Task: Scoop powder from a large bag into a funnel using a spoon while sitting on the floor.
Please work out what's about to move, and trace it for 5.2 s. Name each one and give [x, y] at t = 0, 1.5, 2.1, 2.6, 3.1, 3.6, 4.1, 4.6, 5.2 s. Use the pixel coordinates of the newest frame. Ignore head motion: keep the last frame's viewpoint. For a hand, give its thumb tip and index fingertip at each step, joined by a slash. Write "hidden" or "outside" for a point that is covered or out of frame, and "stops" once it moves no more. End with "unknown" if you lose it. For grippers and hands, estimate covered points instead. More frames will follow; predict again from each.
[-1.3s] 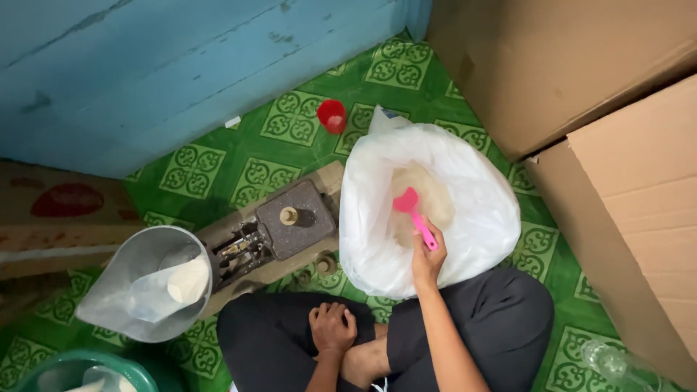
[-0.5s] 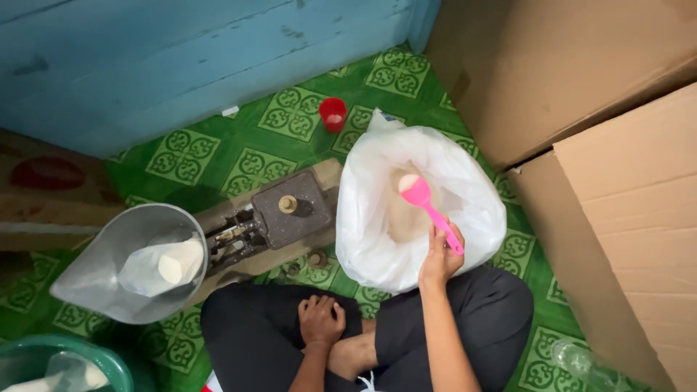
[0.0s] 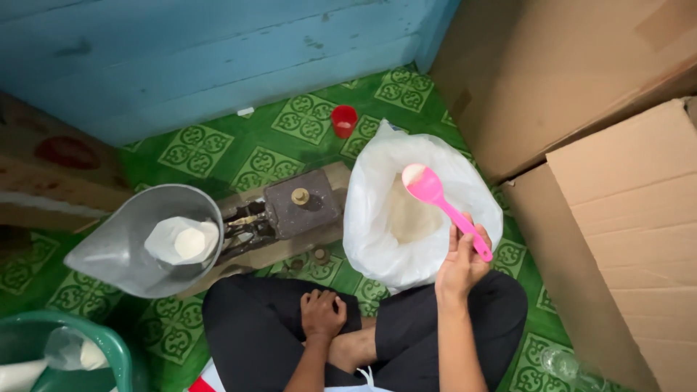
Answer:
pink plastic spoon: [442, 204] [181, 250] [159, 278] [302, 220] [450, 232] [449, 228] [447, 224] [435, 223] [451, 222]
right hand: [468, 235]/[476, 227] [203, 262]/[217, 244] [191, 293]/[167, 296] [346, 243]/[355, 228] [477, 246]/[490, 249] [455, 231]/[460, 224] [452, 227]/[457, 223] [447, 227]/[450, 223] [481, 238]/[482, 235]

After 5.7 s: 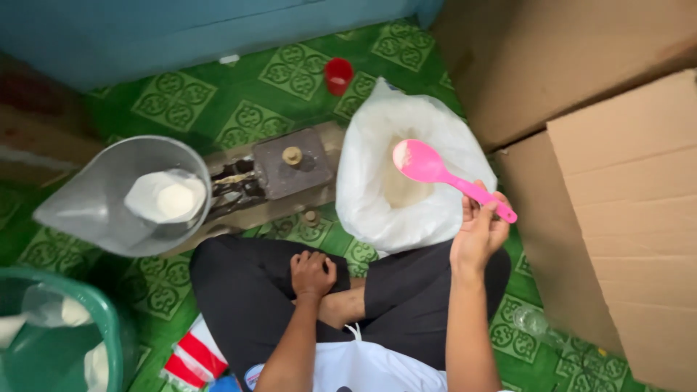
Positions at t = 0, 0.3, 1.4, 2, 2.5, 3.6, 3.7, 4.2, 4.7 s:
pink plastic spoon: [450, 179] [379, 179] [150, 220] [414, 174] [433, 205] [418, 187] [417, 184] [409, 188] [441, 196]
left hand: [328, 259]/[325, 263] [327, 258]/[323, 262] [320, 256]/[318, 258] [322, 259]/[319, 261] [332, 230]/[340, 239] [313, 194]/[331, 198] [305, 195]/[323, 199] [349, 200]/[360, 205] [338, 241]/[346, 244]
right hand: [494, 202]/[496, 196] [436, 194]/[436, 183] [168, 240]/[180, 227] [462, 198]/[463, 189] [449, 211]/[452, 207] [432, 196]/[434, 192] [430, 195]/[432, 191] [426, 196]/[428, 191] [476, 217]/[472, 216]

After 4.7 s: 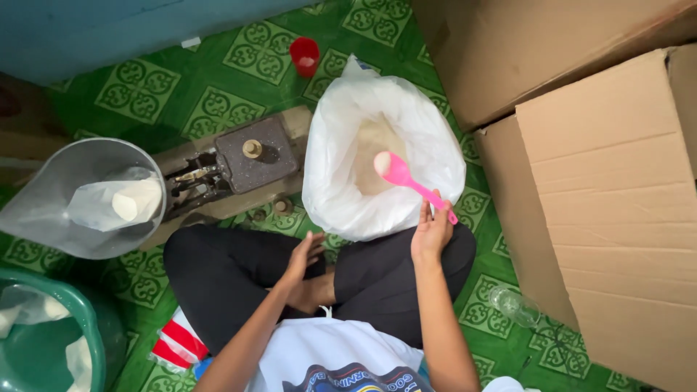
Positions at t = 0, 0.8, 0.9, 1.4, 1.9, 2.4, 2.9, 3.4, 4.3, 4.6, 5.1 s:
pink plastic spoon: [413, 184] [390, 176] [363, 177] [193, 203] [80, 234] [50, 264] [302, 165] [411, 198] [394, 193] [398, 190] [418, 181]
left hand: [310, 232]/[321, 233] [227, 298]/[229, 273] [225, 299]/[228, 273] [215, 305]/[215, 285] [206, 304]/[210, 286] [205, 303]/[210, 285] [206, 301]/[211, 282] [214, 297]/[218, 277] stops
right hand: [447, 205]/[444, 204] [450, 200]/[446, 191] [428, 199]/[424, 189] [249, 198]/[250, 187] [103, 242]/[121, 223] [74, 286]/[78, 273] [360, 188]/[358, 178] [423, 205]/[432, 201] [406, 200]/[410, 195] [413, 199]/[417, 195] [444, 208]/[452, 201]

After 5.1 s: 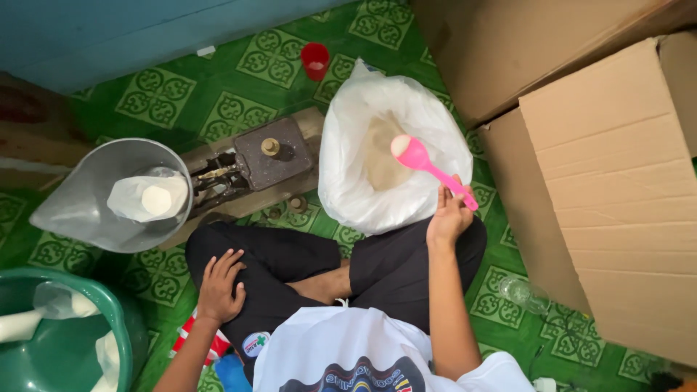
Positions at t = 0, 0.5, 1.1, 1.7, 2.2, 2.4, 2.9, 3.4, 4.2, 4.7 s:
pink plastic spoon: [431, 169] [404, 155] [214, 184] [107, 242] [187, 196] [288, 154] [427, 174] [400, 167] [393, 150] [416, 158]
left hand: [241, 285]/[246, 267] [240, 288]/[243, 270] [233, 293]/[237, 276] [225, 294]/[233, 278] [226, 293]/[233, 277] [228, 293]/[234, 276] [233, 287]/[239, 269] stops
right hand: [458, 193]/[465, 187] [457, 182]/[459, 172] [263, 184]/[269, 168] [130, 262]/[138, 254] [229, 216]/[242, 196] [340, 175]/[349, 158] [437, 188]/[447, 181] [406, 177]/[412, 171] [398, 163]/[403, 155] [432, 184]/[441, 176]

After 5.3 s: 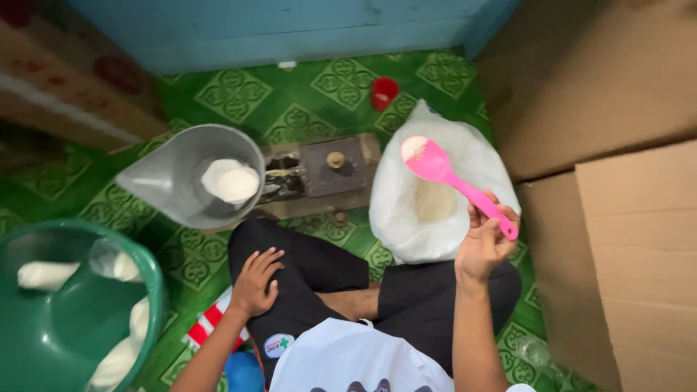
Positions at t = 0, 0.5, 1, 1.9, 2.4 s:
pink plastic spoon: [455, 182] [329, 185] [252, 196] [292, 188] [418, 187]
right hand: [498, 219]/[501, 210] [381, 204]/[386, 192] [278, 216]/[289, 200] [331, 215]/[341, 200] [455, 220]/[464, 209]

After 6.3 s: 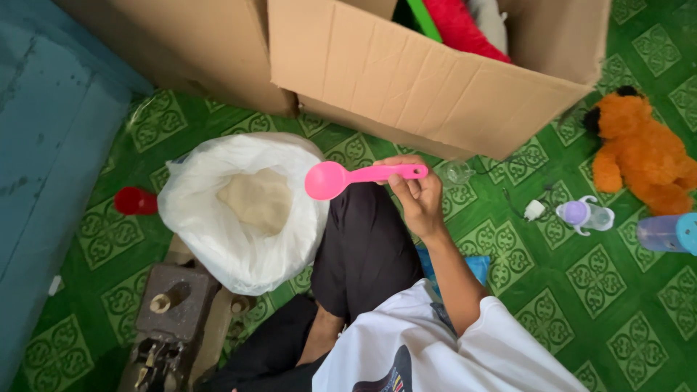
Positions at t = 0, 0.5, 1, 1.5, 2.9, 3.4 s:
pink plastic spoon: [360, 175] [289, 183] [271, 188] [276, 183] [122, 391] outside
right hand: [393, 173]/[386, 165] [304, 185]/[303, 176] [281, 192]/[285, 184] [295, 184]/[297, 176] [148, 353]/[146, 340] outside

